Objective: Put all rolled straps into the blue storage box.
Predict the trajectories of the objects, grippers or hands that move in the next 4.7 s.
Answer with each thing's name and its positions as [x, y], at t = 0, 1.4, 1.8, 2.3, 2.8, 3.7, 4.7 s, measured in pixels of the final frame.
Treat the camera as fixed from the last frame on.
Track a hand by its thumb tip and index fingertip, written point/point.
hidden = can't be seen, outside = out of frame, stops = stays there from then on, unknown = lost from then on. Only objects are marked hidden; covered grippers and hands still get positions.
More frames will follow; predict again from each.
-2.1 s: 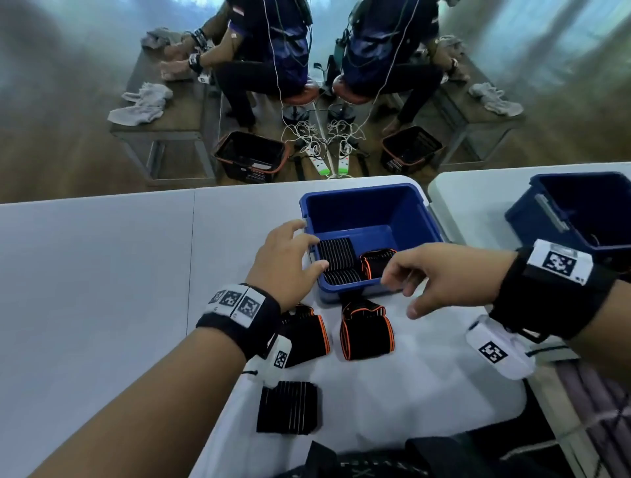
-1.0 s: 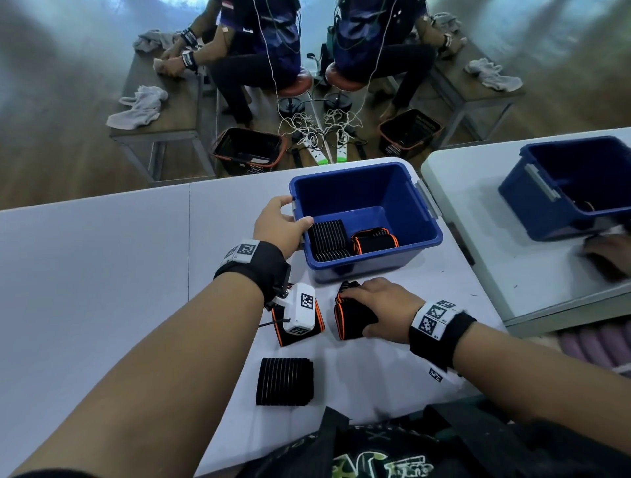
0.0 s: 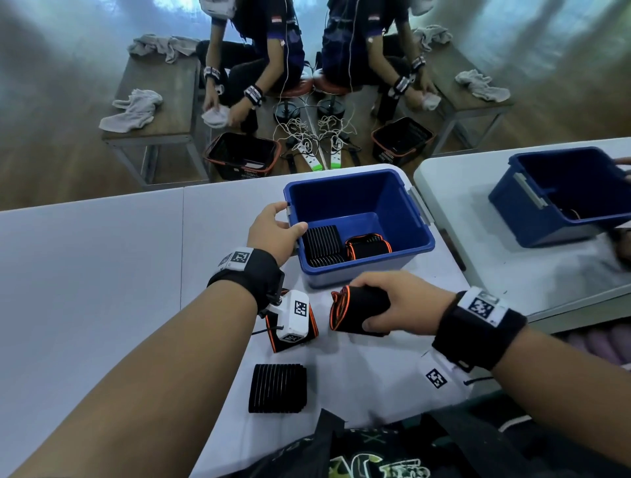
black rolled strap with orange edges: [359, 309] [355, 225] stops
black rolled strap with orange edges: [292, 326] [292, 326] [292, 326] [292, 326] [292, 326] [287, 321] [348, 232]
left hand: [303, 223]/[287, 203] [302, 221]/[287, 203] [302, 221]/[287, 203] [302, 222]/[287, 203] [309, 224]/[292, 198] [308, 234]/[300, 210] [307, 231]/[302, 202]
right hand: [368, 326]/[350, 298] [359, 232]/[360, 219] [360, 223]/[361, 210] [354, 226]/[360, 205] [352, 217]/[368, 209] [289, 343]/[276, 301] [353, 251]/[345, 223]

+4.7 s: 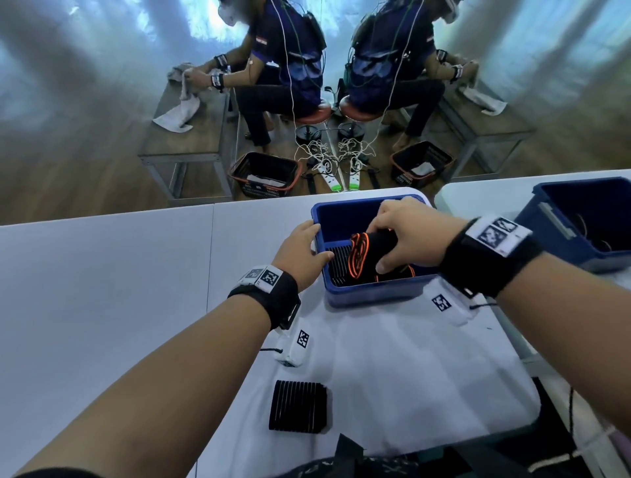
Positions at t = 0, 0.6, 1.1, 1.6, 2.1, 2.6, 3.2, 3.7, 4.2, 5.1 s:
black rolled strap with orange edges: [373, 254] [354, 262] [348, 263] [352, 263] [378, 281] stops
black rolled strap with grey stripes: [299, 406] [299, 406] [299, 406] [299, 406] [299, 406] [299, 406] [299, 410] [307, 406] [404, 306] [396, 279]
blue storage box: [378, 251] [376, 253] [374, 250] [374, 251] [373, 251] [383, 248] [385, 249] [385, 249] [381, 251] [374, 273]
left hand: [331, 252]/[327, 223] [330, 253]/[320, 224] [331, 253]/[318, 225] [329, 255]/[318, 226] [326, 251]/[317, 222] [328, 252]/[316, 222] [326, 251]/[314, 223] [327, 252]/[314, 223] [333, 256]/[318, 225] [329, 273]/[316, 241]
right hand: [377, 273]/[369, 245] [361, 267]/[355, 253] [345, 264]/[343, 247] [352, 258]/[353, 239] [392, 269]/[391, 254] [341, 369]/[335, 350] [310, 420]/[303, 384] [319, 416]/[309, 382] [419, 319]/[405, 287] [401, 278]/[394, 264]

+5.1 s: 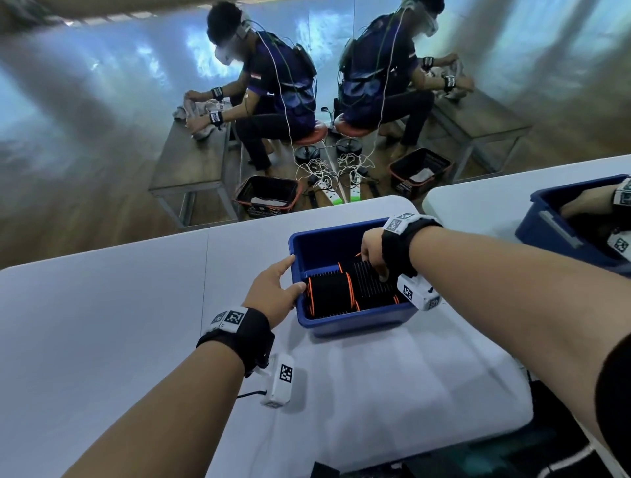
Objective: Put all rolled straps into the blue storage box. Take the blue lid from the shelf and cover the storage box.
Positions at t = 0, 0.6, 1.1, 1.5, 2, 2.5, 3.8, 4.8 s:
black rolled strap with grey stripes: [373, 283] [373, 296] stops
blue storage box: [353, 279] [359, 287] [357, 291] hidden hidden hidden hidden hidden
left hand: [308, 282]/[296, 253] [302, 291]/[296, 259] [299, 294]/[296, 266] unknown

